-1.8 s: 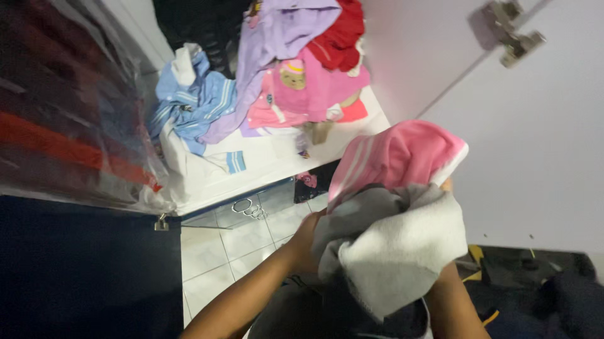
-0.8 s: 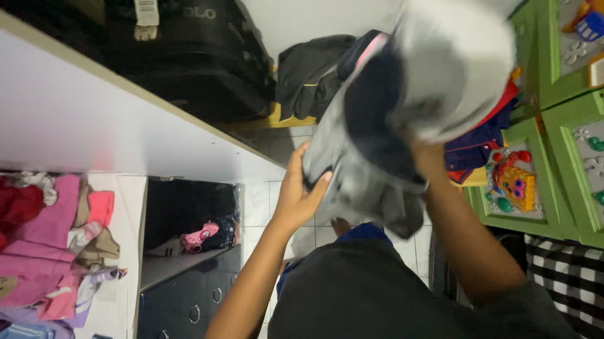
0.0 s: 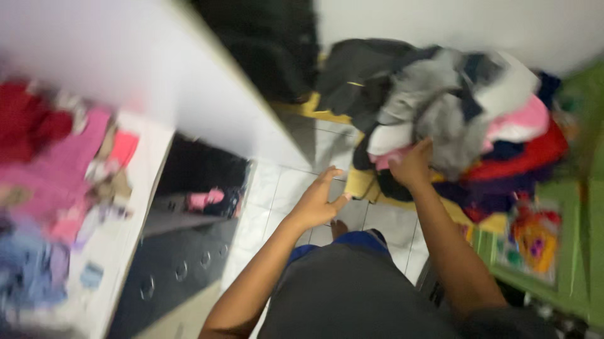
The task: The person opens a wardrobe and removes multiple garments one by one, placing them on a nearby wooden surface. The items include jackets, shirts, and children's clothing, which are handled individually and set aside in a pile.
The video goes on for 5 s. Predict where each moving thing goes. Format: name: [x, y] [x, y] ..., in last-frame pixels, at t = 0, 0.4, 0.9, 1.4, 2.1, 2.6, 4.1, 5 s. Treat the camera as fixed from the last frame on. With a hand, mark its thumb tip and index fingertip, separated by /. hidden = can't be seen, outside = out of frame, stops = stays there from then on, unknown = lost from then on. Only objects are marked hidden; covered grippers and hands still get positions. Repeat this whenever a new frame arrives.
bundle of gray, white and pink clothes: [451, 108] [472, 124] stops
light blue jacket with white sleeves: [33, 264] [33, 264] [33, 264] [33, 264] [12, 280] [5, 294] [78, 298] [147, 309]
left hand: [350, 196]/[340, 171] [264, 239]/[252, 221] [152, 307]/[140, 299] [14, 327]/outside [7, 317]/outside outside outside outside
right hand: [390, 154]/[430, 132] [302, 225]/[301, 205] [207, 267]/[204, 240] [133, 266]/[131, 242] outside outside outside outside

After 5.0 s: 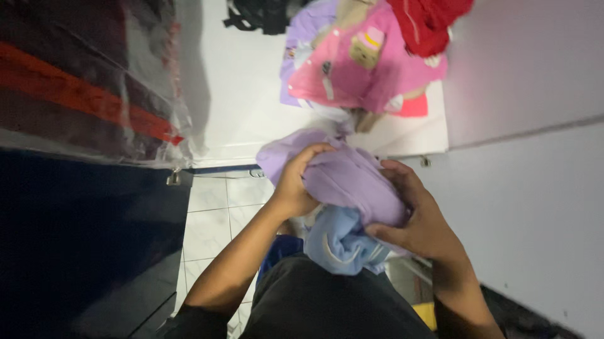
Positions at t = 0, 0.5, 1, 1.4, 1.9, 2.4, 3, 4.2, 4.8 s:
light blue jacket with white sleeves: [342, 240] [359, 249] [441, 301] outside outside outside stops
lavender jacket: [340, 174] [419, 223] outside outside outside outside hidden hidden hidden
bundle of red and pink clothes: [406, 42] [406, 42] [406, 42] [406, 42] [406, 42] [406, 42] [406, 42] [406, 42] [376, 28]
left hand: [339, 191]/[334, 151] [392, 237]/[392, 193] [509, 318]/[503, 277] outside outside outside [413, 275]/[408, 252] [323, 120]/[322, 106] [345, 16]/outside
right hand: [365, 234]/[381, 162] [382, 268]/[395, 239] outside outside outside outside [425, 276]/[424, 259] [366, 147]/[366, 133] [384, 5]/outside

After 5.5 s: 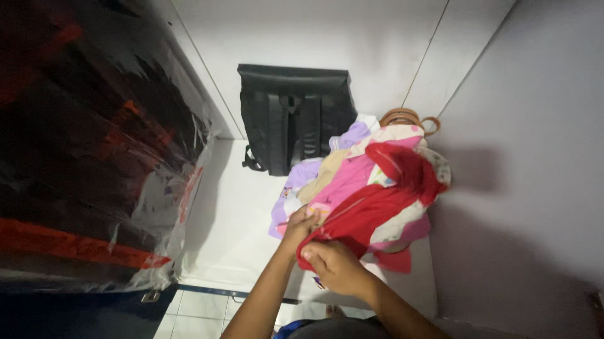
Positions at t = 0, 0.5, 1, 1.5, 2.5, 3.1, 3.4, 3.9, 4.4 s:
bundle of red and pink clothes: [363, 207] [359, 212] [324, 220] [299, 230] [282, 269] outside outside outside outside
left hand: [322, 209]/[326, 198] [317, 222]/[324, 203] [268, 209]/[271, 192] [300, 255]/[279, 221] [266, 264]/[267, 252] outside/[312, 319] outside outside outside
right hand: [309, 255]/[307, 257] [311, 259]/[310, 242] [346, 222]/[345, 202] [276, 251]/[280, 214] [291, 289]/[301, 257] outside outside outside outside

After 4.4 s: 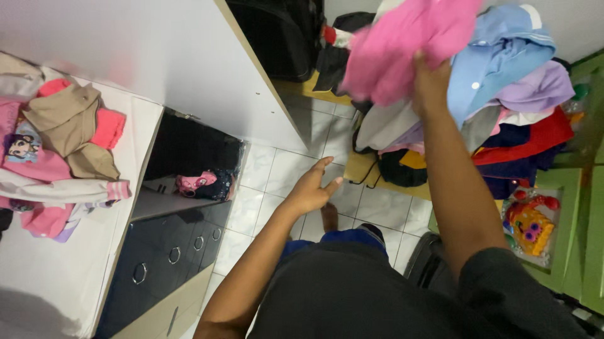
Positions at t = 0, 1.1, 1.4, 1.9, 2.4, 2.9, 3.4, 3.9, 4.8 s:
bundle of red and pink clothes: [406, 47] [93, 293] stops
pink jacket with white sleeves: [38, 174] [38, 174] [38, 174] [38, 174] [44, 184] [72, 180] [187, 195] [228, 185] [389, 19]
left hand: [340, 180]/[330, 156] [134, 229]/[120, 223] [40, 268]/[20, 269] outside outside [24, 297]/outside [84, 309]/outside [173, 179]/[170, 158] [323, 135]/[318, 112]
right hand: [417, 53]/[431, 39] [233, 195]/[227, 178] [197, 229]/[188, 215] [186, 259]/[175, 249] [154, 284]/[145, 271] [78, 283]/[70, 226] [110, 245]/[103, 204] [212, 219]/[174, 193] [380, 47]/[424, 6]

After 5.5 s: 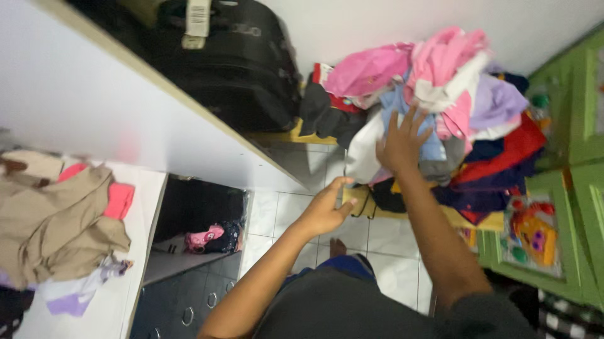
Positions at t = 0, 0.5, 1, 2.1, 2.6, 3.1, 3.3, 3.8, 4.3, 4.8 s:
beige garment: [55, 226] [55, 226] [55, 226] [55, 226] [55, 226] outside outside outside outside outside
coral and cream fleece garment: [119, 200] [119, 200] [119, 200] [119, 200] [119, 200] [119, 200] [119, 200] [119, 200] [29, 236] [8, 295]
purple and white cartoon jacket: [74, 292] [74, 292] [74, 292] [74, 292] [74, 292] [74, 292] [74, 292] [74, 292] outside outside
left hand: [356, 203]/[352, 181] [267, 270]/[260, 249] outside outside outside outside outside outside outside outside
right hand: [379, 142]/[397, 111] [273, 265]/[265, 245] outside outside outside outside outside outside outside outside

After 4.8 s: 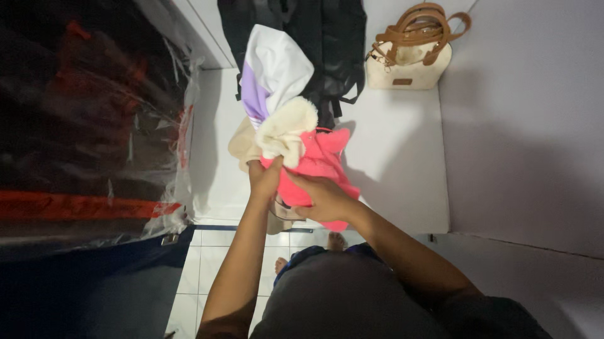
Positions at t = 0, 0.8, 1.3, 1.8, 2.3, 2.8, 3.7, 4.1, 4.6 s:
beige garment: [247, 146] [235, 145] [262, 162] stops
coral and cream fleece garment: [307, 165] [291, 165] [413, 108] [382, 159] [404, 162] [362, 200] [399, 211] [405, 244] [390, 315]
purple and white cartoon jacket: [269, 80] [242, 82] [263, 114] [300, 125] [309, 150] [307, 133] [382, 137] [395, 203] [390, 308]
left hand: [281, 158]/[272, 145] [233, 159]/[252, 148] [288, 153]/[235, 140] [345, 173]/[344, 172] [322, 188]/[297, 158] [330, 166]/[340, 156] [350, 208]/[337, 161] [344, 263]/[353, 222] outside
right hand: [297, 211]/[285, 167] [304, 177]/[305, 156] [409, 124]/[424, 109] [352, 186]/[354, 160] [386, 156]/[419, 120] [353, 207]/[364, 135] [395, 180]/[408, 157] [404, 246]/[422, 222] outside

